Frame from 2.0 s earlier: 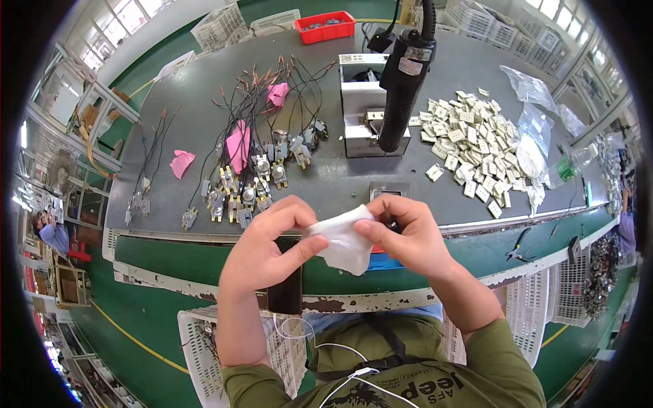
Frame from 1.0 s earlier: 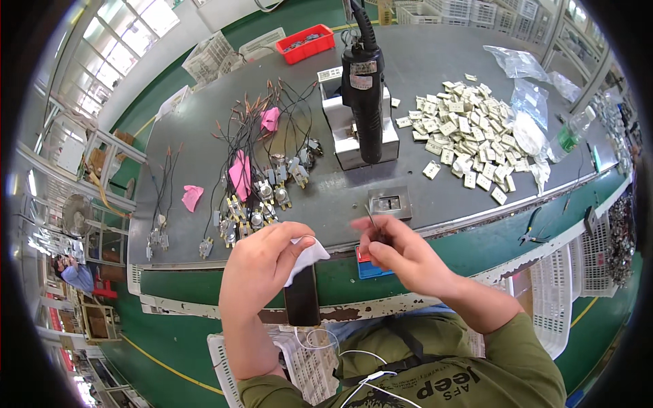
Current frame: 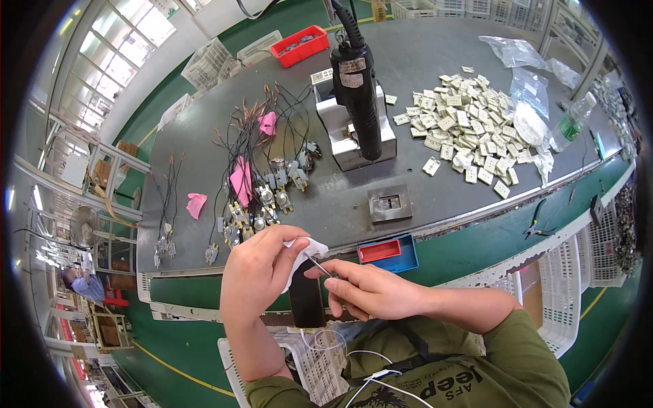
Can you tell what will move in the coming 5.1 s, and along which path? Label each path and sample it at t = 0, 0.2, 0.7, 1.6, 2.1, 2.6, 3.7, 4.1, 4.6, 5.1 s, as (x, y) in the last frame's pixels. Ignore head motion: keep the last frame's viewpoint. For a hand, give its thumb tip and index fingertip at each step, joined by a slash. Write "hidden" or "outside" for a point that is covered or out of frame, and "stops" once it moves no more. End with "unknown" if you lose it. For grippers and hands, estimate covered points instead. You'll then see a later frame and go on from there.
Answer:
white cloth: (307, 255) (307, 264) (315, 256) (338, 266) (337, 255) (348, 262) (383, 257) (391, 248) (393, 253) (395, 247)
small blue-handled screwdriver: (333, 277) (333, 277) (333, 273) (362, 269) (361, 267) (360, 266) (399, 254) (406, 247) (408, 249) (402, 263)
thermostat switch with black wire: (297, 175) (297, 175) (297, 175) (297, 175) (297, 175) (297, 175) (293, 177) (282, 269) (331, 345) (321, 306)
left hand: (304, 242)/(299, 239) (306, 242)/(301, 237) (312, 252)/(309, 242) (335, 271)/(332, 267) (338, 264)/(325, 250) (341, 284)/(334, 268) (305, 193)/(293, 181) (274, 265)/(289, 263) (339, 365)/(322, 322) (332, 321)/(307, 297)
right hand: (331, 283)/(312, 277) (330, 284)/(312, 276) (328, 281)/(313, 270) (359, 284)/(360, 249) (350, 263)/(342, 247) (355, 256)/(350, 252) (382, 259)/(380, 252) (394, 250)/(392, 245) (402, 254)/(401, 248) (396, 247)/(400, 244)

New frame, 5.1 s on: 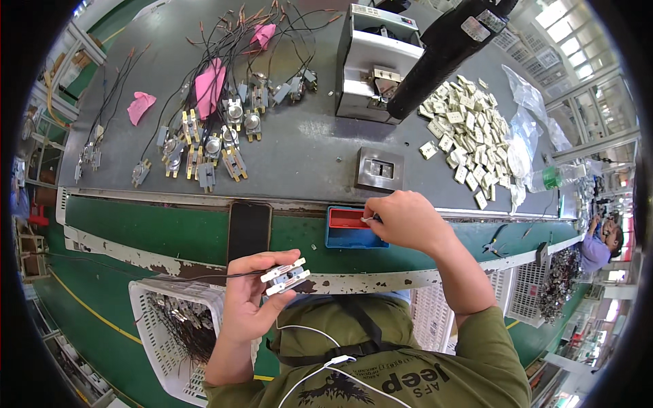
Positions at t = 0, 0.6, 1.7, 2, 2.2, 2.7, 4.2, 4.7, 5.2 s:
white cloth: (369, 219) (354, 267) stops
small blue-handled screwdriver: (391, 242) (386, 264) (380, 266) stops
thermostat switch with black wire: (286, 276) (310, 273) (322, 286) (322, 289) (322, 287) (321, 280) stops
left hand: (296, 297)/(268, 260) (316, 297)/(290, 258) (324, 303)/(304, 268) (324, 304)/(304, 269) (324, 304)/(303, 267) (323, 296)/(302, 261) (324, 297)/(304, 261) (322, 300)/(301, 260) (323, 303)/(302, 262)
right hand: (371, 220)/(374, 217) (370, 275)/(362, 265) (362, 278)/(354, 271) stops

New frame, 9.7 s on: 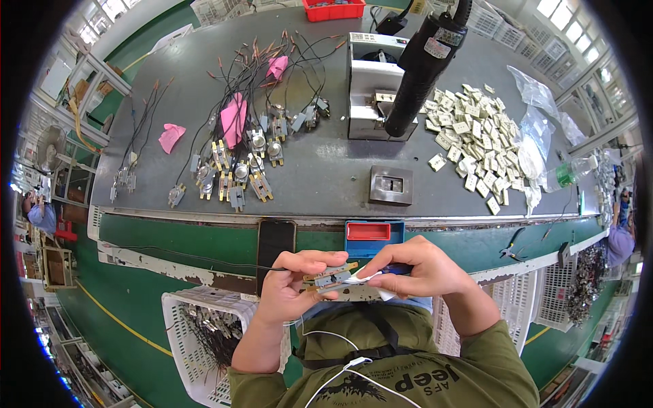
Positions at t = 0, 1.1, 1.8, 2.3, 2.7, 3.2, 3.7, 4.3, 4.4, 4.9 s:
white cloth: (364, 279) (409, 239) (369, 251) (379, 249) (375, 247) (362, 245) (359, 249) (335, 267) (333, 252) (344, 251)
small blue-handled screwdriver: (389, 269) (426, 235) (393, 251) (403, 252) (400, 250) (382, 254) (387, 253) (371, 227) (369, 226) (384, 225)
thermostat switch with black wire: (331, 278) (210, 325) hidden hidden hidden hidden hidden hidden hidden hidden
left hand: (340, 300)/(317, 267) (206, 332)/(210, 326) (148, 396)/(132, 364) outside/(115, 398) outside/(115, 401) (356, 261)/(354, 230) (335, 238)/(332, 233) (321, 243)/(324, 232) (321, 245)/(326, 232) (319, 236)/(324, 228)
right hand: (374, 284)/(363, 277) (411, 235)/(410, 232) (377, 258)/(372, 249) (385, 257)/(380, 247) (383, 256)/(378, 247) (366, 268)/(372, 206) (366, 278)/(379, 206) (348, 243)/(341, 219) (345, 253)/(341, 241) (355, 238)/(361, 233)

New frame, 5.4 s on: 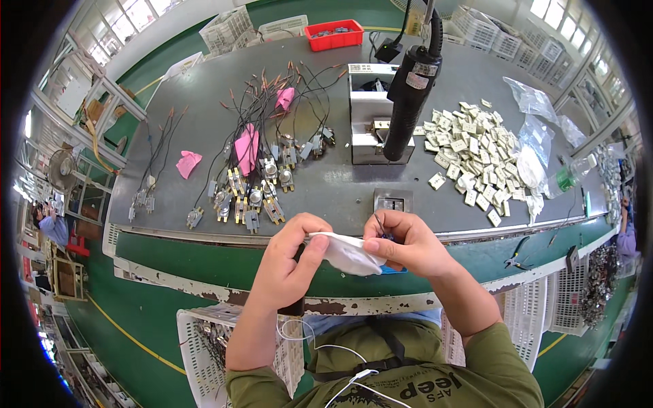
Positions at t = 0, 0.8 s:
white cloth: (349, 254) (329, 251)
small blue-handled screwdriver: (386, 234) (369, 241)
left hand: (329, 240)/(328, 242) (320, 235)/(317, 231)
right hand: (367, 246)/(369, 248) (350, 248)/(350, 242)

